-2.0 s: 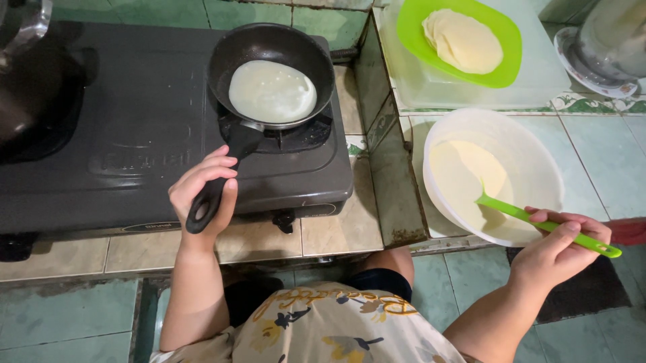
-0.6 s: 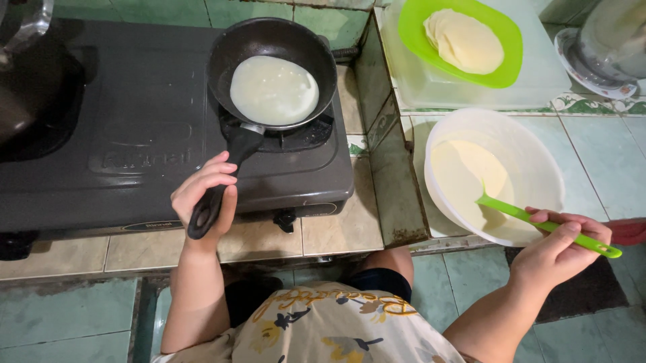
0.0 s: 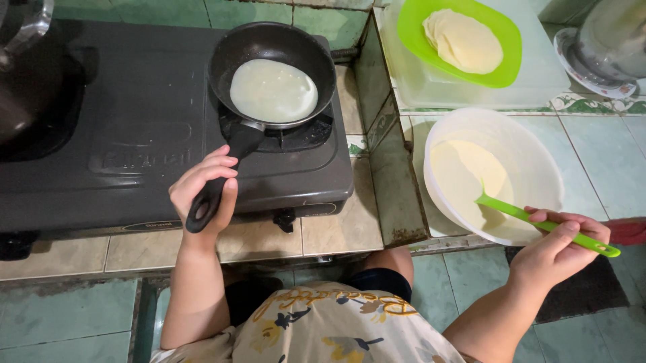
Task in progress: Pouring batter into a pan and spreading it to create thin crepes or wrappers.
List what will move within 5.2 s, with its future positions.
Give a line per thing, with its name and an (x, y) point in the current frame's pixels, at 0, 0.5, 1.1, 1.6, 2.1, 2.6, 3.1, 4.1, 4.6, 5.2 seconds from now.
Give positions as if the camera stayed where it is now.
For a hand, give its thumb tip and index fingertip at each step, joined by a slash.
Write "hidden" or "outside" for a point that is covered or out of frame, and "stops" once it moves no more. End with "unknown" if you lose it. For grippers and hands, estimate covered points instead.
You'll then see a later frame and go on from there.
black frying pan: (272, 80) (285, 81) (294, 87) (285, 83) (282, 82) (284, 84) (285, 83) (268, 87) (270, 88) (282, 88)
green plastic ladle: (535, 220) (546, 222) (538, 201) (553, 238) (532, 201) (552, 241) (534, 202) (527, 209) (526, 247) (548, 214)
left hand: (234, 175)/(230, 172) (237, 176)/(233, 175) (232, 187)/(228, 182) (218, 195)/(216, 190) (218, 188)/(215, 185) (218, 197)/(215, 194) (221, 192)/(218, 189) (210, 182)/(205, 185) (213, 180)/(207, 185) (222, 189)/(219, 191)
right hand: (568, 226)/(569, 223) (587, 222)/(580, 225) (566, 202)/(553, 204) (592, 245)/(572, 245) (559, 204)/(543, 204) (585, 258)/(568, 252) (556, 216)/(542, 210) (527, 237)/(522, 221) (543, 285)/(531, 272) (555, 239)/(548, 228)

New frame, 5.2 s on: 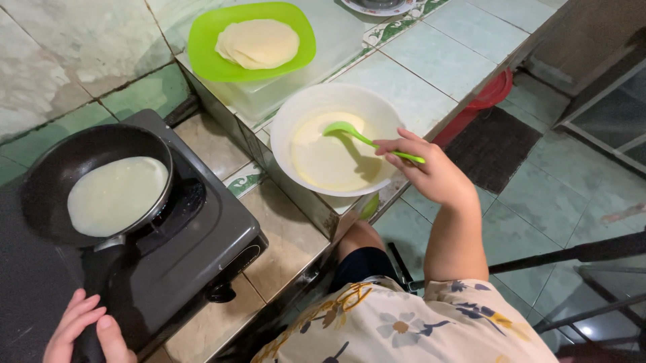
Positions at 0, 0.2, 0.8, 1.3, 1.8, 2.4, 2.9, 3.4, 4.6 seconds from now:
green plastic ladle: (370, 143) (349, 148) (390, 182) (364, 154) (363, 145) (397, 178) (389, 156) (395, 162) (388, 144)
left hand: (103, 320)/(103, 322) (103, 320)/(103, 322) (101, 326)/(101, 328) (100, 332)/(100, 331) (101, 329)/(101, 331) (100, 335)/(100, 336) (102, 334)/(103, 333) (101, 332)/(101, 332) (103, 339)/(102, 336)
right hand: (387, 158)/(379, 153) (366, 165)/(356, 158) (419, 195)/(414, 199) (385, 166)/(378, 165) (382, 159)/(376, 159) (426, 187)/(413, 189) (410, 161)/(404, 167) (418, 167)/(411, 173) (409, 146)/(401, 146)

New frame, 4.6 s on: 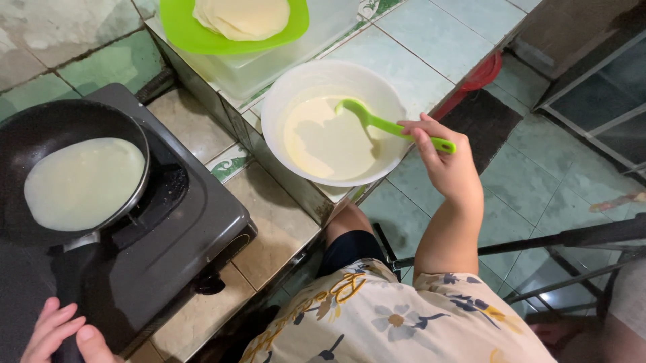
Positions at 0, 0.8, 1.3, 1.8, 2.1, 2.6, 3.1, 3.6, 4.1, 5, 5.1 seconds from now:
green plastic ladle: (392, 128) (387, 165) (376, 155) (384, 136) (404, 156) (382, 167) (396, 142) (361, 137) (384, 166) (357, 136) (366, 135)
right hand: (415, 131)/(405, 131) (421, 168)/(424, 144) (399, 167)/(397, 155) (403, 149)/(405, 144) (429, 162)/(432, 158) (417, 174)/(407, 172) (419, 146)/(408, 140) (378, 158)/(373, 153) (417, 171)/(428, 143) (378, 151)/(377, 140) (387, 148)/(389, 141)

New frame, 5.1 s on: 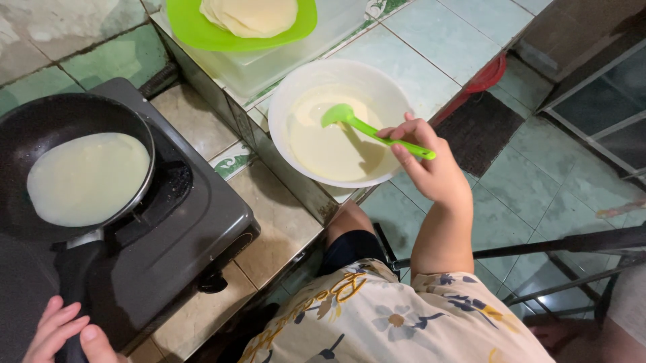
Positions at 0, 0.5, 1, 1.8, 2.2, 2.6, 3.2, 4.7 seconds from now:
green plastic ladle: (374, 133) (408, 159) (358, 150) (381, 162) (378, 135) (390, 162) (379, 135) (395, 153)
right hand: (395, 147)/(397, 140) (439, 161)/(440, 161) (383, 166)/(374, 160) (409, 171)/(398, 170) (398, 144)/(390, 143) (413, 171)/(406, 173) (394, 147)/(388, 144) (413, 159)/(405, 155)

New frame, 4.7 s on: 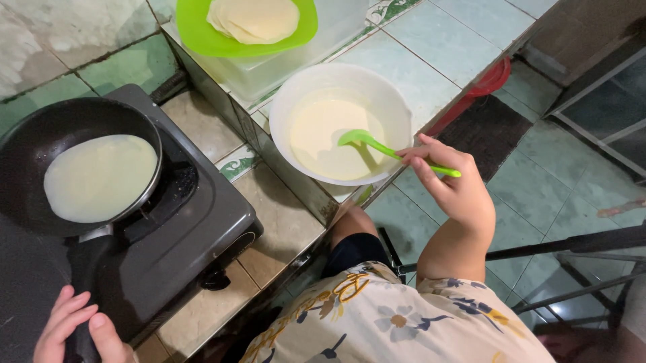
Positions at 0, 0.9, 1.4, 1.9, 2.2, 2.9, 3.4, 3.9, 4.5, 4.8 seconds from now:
green plastic ladle: (395, 154) (344, 140) (389, 169) (367, 141) (364, 126) (399, 149) (385, 126) (403, 131) (410, 167) (410, 141)
right hand: (413, 160)/(405, 156) (359, 158)/(350, 154) (421, 186)/(409, 179) (391, 156)/(381, 153) (390, 141)/(382, 140) (427, 154)/(422, 149) (414, 140)/(413, 141) (429, 151)/(425, 148) (441, 176)/(438, 173) (435, 154)/(433, 149)

